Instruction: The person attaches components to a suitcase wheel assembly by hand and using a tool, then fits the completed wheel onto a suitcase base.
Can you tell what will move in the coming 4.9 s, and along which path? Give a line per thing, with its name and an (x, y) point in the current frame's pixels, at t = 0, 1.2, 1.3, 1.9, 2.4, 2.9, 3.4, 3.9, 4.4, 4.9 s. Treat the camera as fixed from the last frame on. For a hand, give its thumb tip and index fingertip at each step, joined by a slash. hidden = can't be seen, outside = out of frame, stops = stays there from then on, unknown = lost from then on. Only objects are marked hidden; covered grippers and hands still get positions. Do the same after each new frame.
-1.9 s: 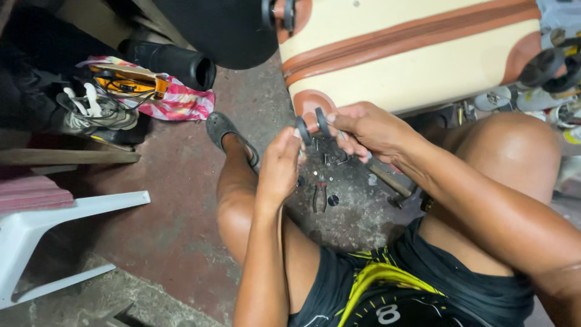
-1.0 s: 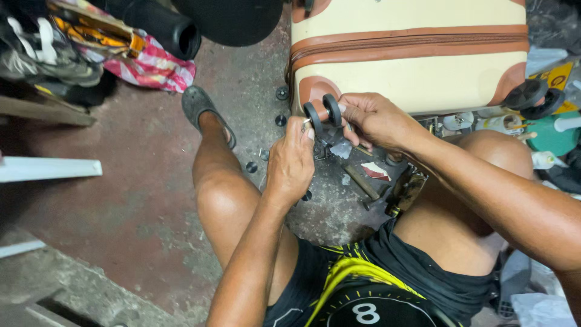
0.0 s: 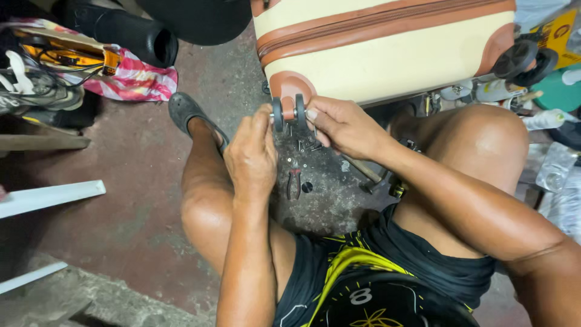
black twin-wheel suitcase caster: (289, 114) (286, 113) (289, 109) (291, 107) (285, 117) (277, 119) stops
small silver hex key: (271, 115) (246, 114) (247, 113) (255, 110) (255, 113) (269, 148) (288, 174) (261, 137) (266, 121) (265, 126)
small silver hex key: hidden hidden hidden hidden hidden (292, 156) (303, 142) (312, 129) (322, 117) hidden
left hand: (267, 123)/(270, 108) (250, 117)/(247, 108) (247, 116)/(245, 109) (253, 112)/(255, 106) (247, 109)/(249, 105) (268, 152)/(262, 132) (293, 180)/(284, 170) (256, 141)/(258, 136) (258, 128)/(264, 125) (259, 132)/(263, 130)
right hand: (309, 114)/(313, 128) (305, 115)/(311, 115) (307, 113)/(315, 115) (313, 103)/(317, 108) (326, 85)/(317, 84) (292, 162)/(290, 146) (305, 156)/(308, 159) (331, 128)/(324, 131) (329, 107)/(330, 102) (321, 112)/(318, 109)

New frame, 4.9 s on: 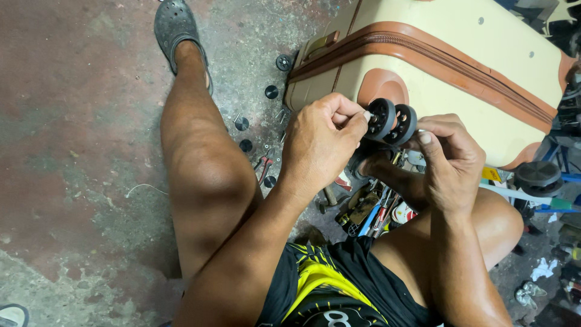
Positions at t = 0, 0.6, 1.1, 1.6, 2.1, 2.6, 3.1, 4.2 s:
right hand: (424, 135)/(419, 129) (409, 133)/(405, 129) (408, 137)/(404, 131) (411, 135)/(406, 130) (413, 134)/(408, 128) (405, 135)/(404, 130) (419, 127)/(409, 119) (404, 130)/(404, 128)

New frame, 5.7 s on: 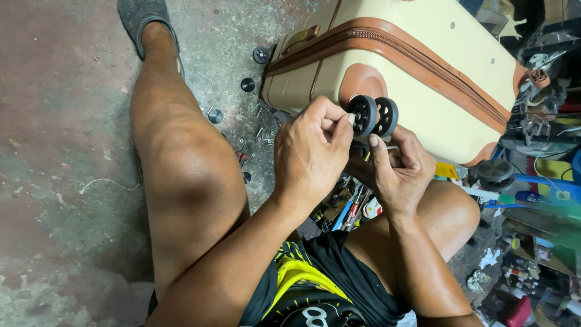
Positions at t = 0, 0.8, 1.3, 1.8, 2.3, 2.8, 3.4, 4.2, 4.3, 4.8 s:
small silver hex key: (393, 148) (394, 146) (392, 146) (391, 145) (397, 123) (389, 131) (404, 127) hidden hidden hidden
left hand: (350, 118)/(341, 124) (354, 124)/(348, 120) (353, 123)/(346, 119) (354, 114)/(348, 111) (357, 110)/(354, 104) (350, 106)/(344, 102) (352, 108)/(345, 104) (362, 108)/(350, 119) (367, 115)/(360, 119) (369, 119)/(354, 127)
right hand: (375, 138)/(382, 127) (376, 136)/(382, 125) (374, 134)/(380, 124) (372, 134)/(377, 123) (402, 128)/(393, 109) (395, 134)/(397, 125) (404, 132)/(413, 126) (383, 124)/(373, 127) (385, 123)/(373, 127) (386, 125)/(373, 135)

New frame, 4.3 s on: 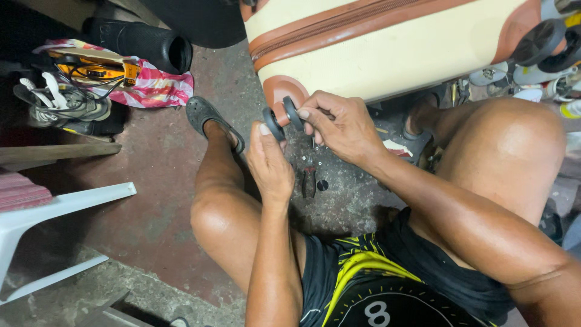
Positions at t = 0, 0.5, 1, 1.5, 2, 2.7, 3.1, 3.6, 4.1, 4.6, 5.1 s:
black twin-wheel suitcase caster: (283, 119) (287, 121) (282, 124) (289, 117) (289, 119) (292, 120) (282, 126) (281, 126) (282, 128) (280, 128) (278, 129)
small silver hex key: hidden hidden hidden hidden hidden hidden (312, 133) (296, 116) (297, 121) (299, 126) (300, 118)
left hand: (264, 127)/(281, 123) (271, 126)/(283, 131) (263, 127)/(276, 132) (274, 130)/(283, 137) (267, 135)/(269, 139) (270, 137)/(273, 140) (263, 134)/(265, 143) (266, 136)/(269, 142) (268, 134)/(270, 149) (261, 135)/(268, 145) (260, 134)/(268, 145)
right hand: (300, 111)/(300, 118) (305, 111)/(306, 123) (301, 117)/(304, 132) (306, 107)/(304, 118) (313, 110)/(311, 122) (314, 109)/(313, 117) (302, 111)/(307, 129) (298, 119)/(296, 119) (310, 134)/(299, 115) (306, 129)/(305, 121) (294, 130)/(303, 141)

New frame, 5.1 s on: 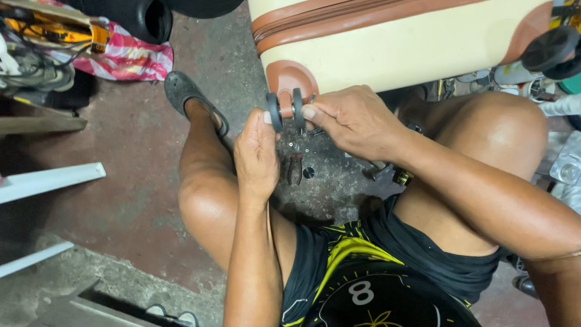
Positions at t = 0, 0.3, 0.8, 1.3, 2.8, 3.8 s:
small silver hex key: (311, 98) (326, 92) (317, 100) (315, 102) hidden (321, 108)
right hand: (305, 111)/(313, 123) (323, 101)/(325, 101) (323, 112)/(326, 97) (324, 113)/(329, 105) (345, 112)/(326, 97) (326, 120)/(327, 105)

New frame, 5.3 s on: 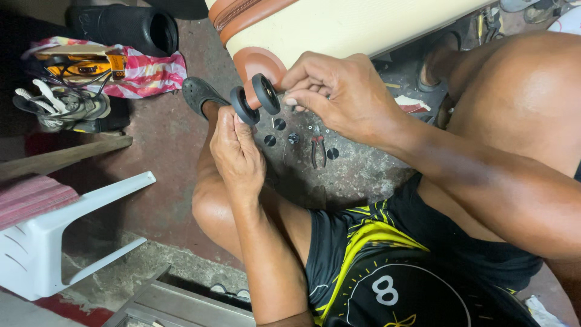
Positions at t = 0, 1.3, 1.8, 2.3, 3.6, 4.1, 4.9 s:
small silver hex key: (282, 93) (272, 88) (271, 96) (269, 93) (292, 104) stops
right hand: (291, 97)/(282, 84) (279, 92)/(280, 81) (278, 97)/(281, 88) (279, 99)/(279, 90) (274, 85)/(284, 104) (275, 93)/(282, 103) (273, 84)/(283, 106)

